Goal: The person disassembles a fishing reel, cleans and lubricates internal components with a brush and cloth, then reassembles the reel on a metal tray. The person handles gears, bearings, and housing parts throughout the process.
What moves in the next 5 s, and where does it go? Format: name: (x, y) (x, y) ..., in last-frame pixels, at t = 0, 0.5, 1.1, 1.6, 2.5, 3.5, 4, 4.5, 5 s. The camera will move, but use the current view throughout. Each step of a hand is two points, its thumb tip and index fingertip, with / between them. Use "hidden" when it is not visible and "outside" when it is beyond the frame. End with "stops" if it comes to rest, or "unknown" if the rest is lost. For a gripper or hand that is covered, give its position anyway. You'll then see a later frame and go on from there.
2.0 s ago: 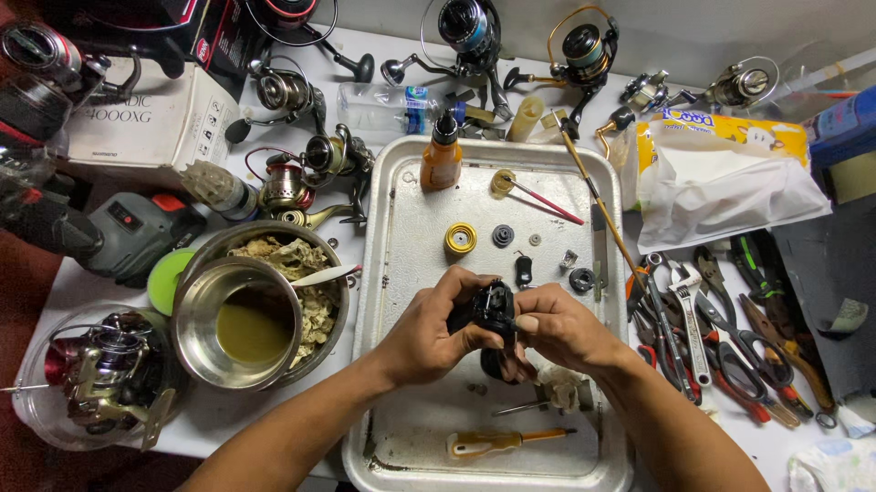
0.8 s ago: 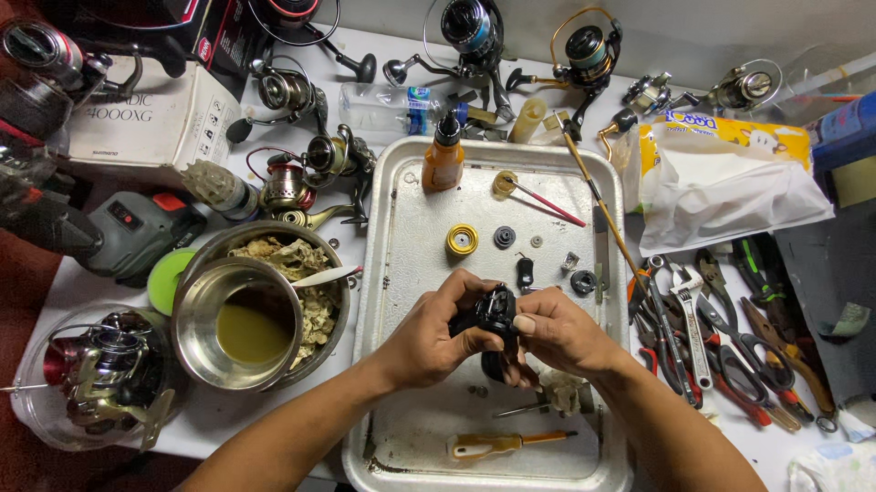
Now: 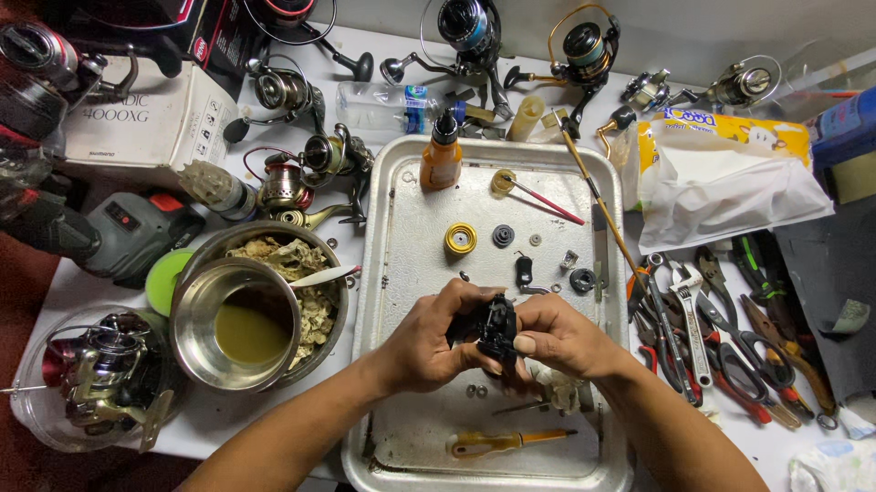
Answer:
black fishing reel body: (495, 328) (498, 326) (490, 299) (493, 295) (496, 331) (498, 333) (498, 333) (500, 335) (503, 344)
left hand: (501, 363)/(496, 295) (500, 359)/(493, 290) (496, 305)/(488, 286) (490, 297)/(491, 291) (491, 367)/(494, 295) (495, 372)/(497, 295) (499, 371)/(497, 294) (499, 372)/(499, 297) (499, 380)/(503, 307)
right hand: (504, 351)/(511, 373) (510, 343)/(515, 359) (518, 304)/(504, 337) (512, 296)/(498, 339) (506, 362)/(508, 375) (508, 355)/(508, 371) (512, 355)/(506, 370) (519, 355)/(508, 370) (518, 361)/(510, 373)

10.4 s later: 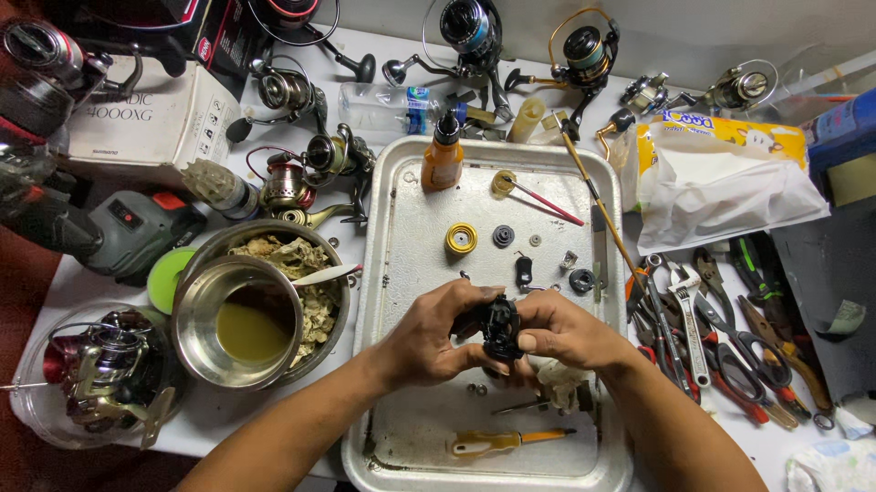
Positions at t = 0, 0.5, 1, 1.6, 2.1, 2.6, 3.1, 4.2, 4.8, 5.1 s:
right hand: (513, 349)/(514, 370) (514, 340)/(517, 357) (511, 343)/(508, 359) (507, 347)/(509, 364) (508, 349)/(507, 366) (513, 346)/(500, 358) (508, 352)/(501, 370) (511, 340)/(503, 355) stops

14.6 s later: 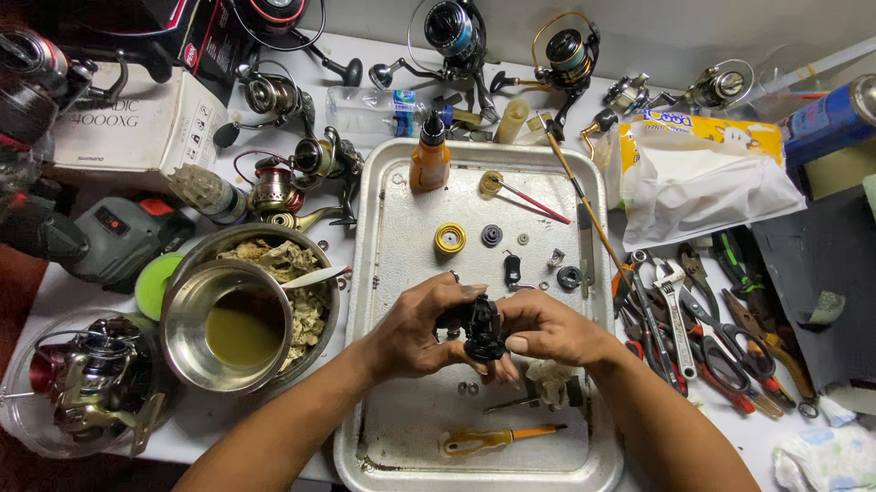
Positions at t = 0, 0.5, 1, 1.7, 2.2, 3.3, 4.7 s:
left hand: (474, 364)/(479, 292) (477, 366)/(487, 296) (475, 362)/(480, 292) (479, 371)/(490, 301) (482, 372)/(495, 302) (482, 364)/(485, 292) (477, 364)/(486, 296)

